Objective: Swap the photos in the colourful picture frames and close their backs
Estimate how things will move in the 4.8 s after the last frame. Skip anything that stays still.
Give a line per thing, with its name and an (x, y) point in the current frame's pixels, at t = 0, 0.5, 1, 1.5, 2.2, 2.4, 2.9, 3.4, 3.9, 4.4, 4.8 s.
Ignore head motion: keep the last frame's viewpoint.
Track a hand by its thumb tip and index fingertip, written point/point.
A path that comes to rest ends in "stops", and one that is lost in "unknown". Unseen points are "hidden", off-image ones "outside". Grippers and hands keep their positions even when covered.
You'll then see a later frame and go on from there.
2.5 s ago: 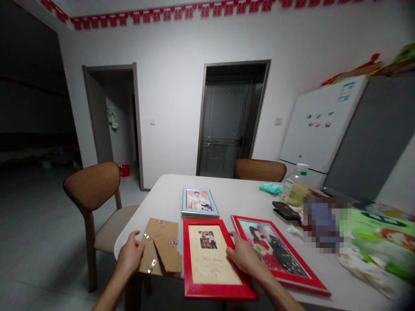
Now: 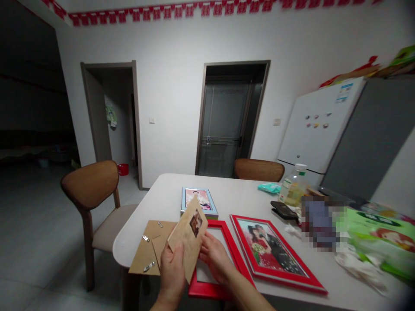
brown backing board of red frame: (152, 247) (152, 247) (152, 247) (157, 244) (213, 252) (213, 252) (213, 253) (211, 253) (210, 249) (206, 248) (206, 248)
purple wedding photo with cream paper insert: (189, 237) (219, 251) (216, 252) (215, 254) hidden hidden hidden hidden hidden hidden hidden
left hand: (182, 241)/(179, 226) (201, 287)/(202, 257) (201, 288)/(204, 262) (142, 274)/(148, 253) (212, 285)/(212, 265) (207, 278)/(210, 271) (214, 301)/(209, 274) (214, 298)/(208, 268) (213, 297)/(208, 275) (210, 299)/(206, 263) (211, 300)/(206, 266)
right hand: (200, 231)/(196, 226) (228, 240)/(219, 232) (224, 239)/(226, 240) (165, 268)/(168, 252) (236, 276)/(224, 257) (231, 275)/(221, 259) (229, 248)/(224, 248) (227, 252)/(222, 252) (220, 287)/(211, 284) unknown

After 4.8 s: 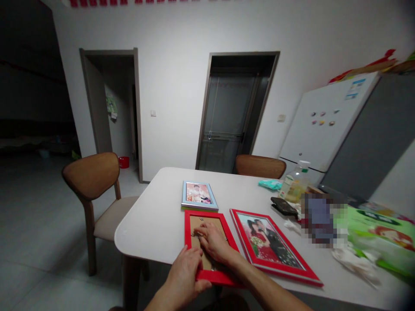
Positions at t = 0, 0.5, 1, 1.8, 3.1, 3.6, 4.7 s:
red picture frame: (211, 246) (210, 245) (213, 239) (277, 238) (270, 240) stops
light blue picture frame: (199, 194) (199, 194) (199, 194) (199, 194) (191, 203) (204, 229) (203, 247)
brown backing board of blue frame: hidden hidden hidden hidden hidden (207, 227) (199, 238)
pink wedding photo with cream paper insert: (199, 194) (199, 194) (199, 194) (199, 194) (192, 202) hidden hidden
left hand: (210, 289)/(205, 256) (208, 288)/(203, 251) (208, 274)/(211, 248) (257, 259)/(256, 239) (193, 213)/(192, 210) (203, 261)/(212, 237) (190, 287)/(198, 259)
right hand: (202, 234)/(194, 230) (202, 215)/(202, 211) (231, 218)/(226, 216) (287, 232)/(282, 224) (196, 223)/(192, 215) (225, 218)/(219, 206) (217, 235)/(213, 233)

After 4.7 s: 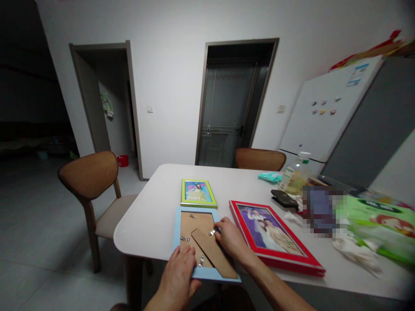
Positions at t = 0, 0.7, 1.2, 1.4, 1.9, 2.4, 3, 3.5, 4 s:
light blue picture frame: (203, 244) (197, 240) (198, 242) (198, 241) (202, 243) (201, 242) (209, 255) (208, 244) (208, 238)
brown backing board of blue frame: (202, 242) (202, 242) (202, 242) (202, 242) (202, 242) (194, 238) (194, 228) (158, 232) (147, 234)
left hand: (191, 283)/(198, 256) (191, 281)/(195, 254) (191, 282)/(194, 262) (191, 281)/(194, 263) (195, 285)/(195, 262) (196, 283)/(197, 260) (185, 242)/(181, 225) (148, 236)/(148, 226) (181, 252)/(182, 231)
right hand: (217, 231)/(213, 229) (200, 259)/(197, 261) (197, 248)/(194, 248) (186, 238)/(183, 239) (192, 217)/(192, 220) (201, 232)/(201, 231) (197, 228)/(194, 221) (220, 233)/(219, 220) (223, 226)/(224, 212)

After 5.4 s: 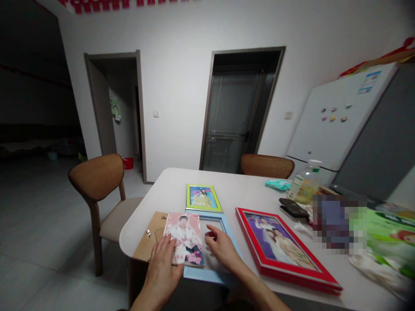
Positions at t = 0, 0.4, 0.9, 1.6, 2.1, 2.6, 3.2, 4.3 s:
brown backing board of blue frame: (152, 237) (152, 237) (152, 237) (152, 237) (161, 240) (167, 233) (210, 244) (212, 245)
pink wedding photo with cream paper insert: (185, 239) (186, 224) (216, 241) (211, 242) (209, 242) (209, 242) hidden hidden
left hand: (177, 264)/(177, 241) (185, 248)/(190, 226) (195, 248)/(190, 231) (204, 275)/(205, 257) (160, 275)/(163, 244) (158, 262)/(162, 240) (205, 269)/(204, 261) (208, 283)/(203, 256)
right hand: (208, 237)/(206, 224) (198, 222)/(198, 210) (227, 233)/(227, 221) (220, 231)/(219, 225) (200, 238)/(198, 227) (181, 257)/(173, 234) (226, 265)/(216, 251) (229, 240)/(224, 242)

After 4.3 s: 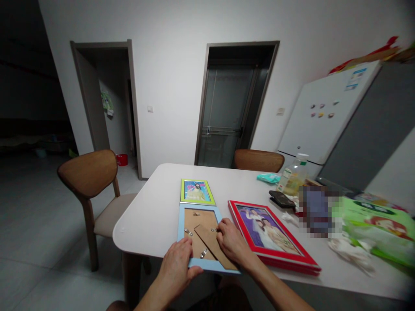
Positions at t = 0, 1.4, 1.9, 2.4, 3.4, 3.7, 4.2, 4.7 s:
light blue picture frame: (204, 237) (200, 236) (201, 236) (203, 240) (274, 220) (274, 225) (272, 230) (272, 230)
pink wedding photo with cream paper insert: hidden hidden hidden hidden (272, 218) (274, 223) (271, 228) (271, 228)
lime green picture frame: (197, 192) (197, 192) (197, 192) (197, 192) (197, 192) (197, 192) (197, 192) (198, 203)
left hand: (199, 271)/(195, 247) (197, 272)/(195, 246) (197, 274)/(193, 246) (201, 286)/(197, 252) (252, 237)/(243, 216) (257, 250)/(250, 228) (208, 231)/(204, 218) (197, 239)/(197, 219)
right hand: (220, 230)/(216, 232) (190, 238)/(186, 240) (195, 212)/(195, 215) (194, 205)/(198, 212) (278, 213)/(274, 205) (283, 218)/(276, 213) (217, 206)/(214, 198) (204, 224)/(197, 218)

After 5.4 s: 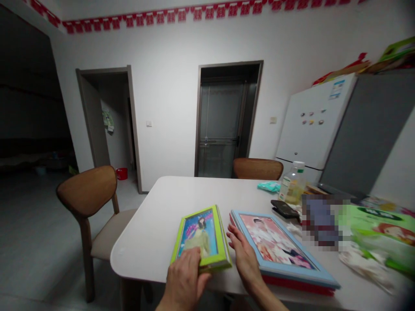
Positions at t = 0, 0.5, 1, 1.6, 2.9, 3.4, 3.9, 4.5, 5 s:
lime green picture frame: (200, 238) (186, 243) (190, 251) (190, 249) (194, 251) (191, 252) (193, 251) (198, 254) (197, 253)
left hand: (203, 274)/(204, 255) (174, 267)/(162, 251) (175, 284)/(171, 261) (180, 289)/(182, 274) (180, 290)/(181, 264) (179, 291)/(182, 267) (179, 290)/(182, 262) (188, 296)/(189, 267) (187, 295)/(188, 266)
right hand: (228, 234)/(225, 225) (197, 254)/(194, 242) (199, 267)/(195, 251) (194, 270)/(190, 272) (193, 242)/(192, 240) (183, 241)/(182, 240) unknown

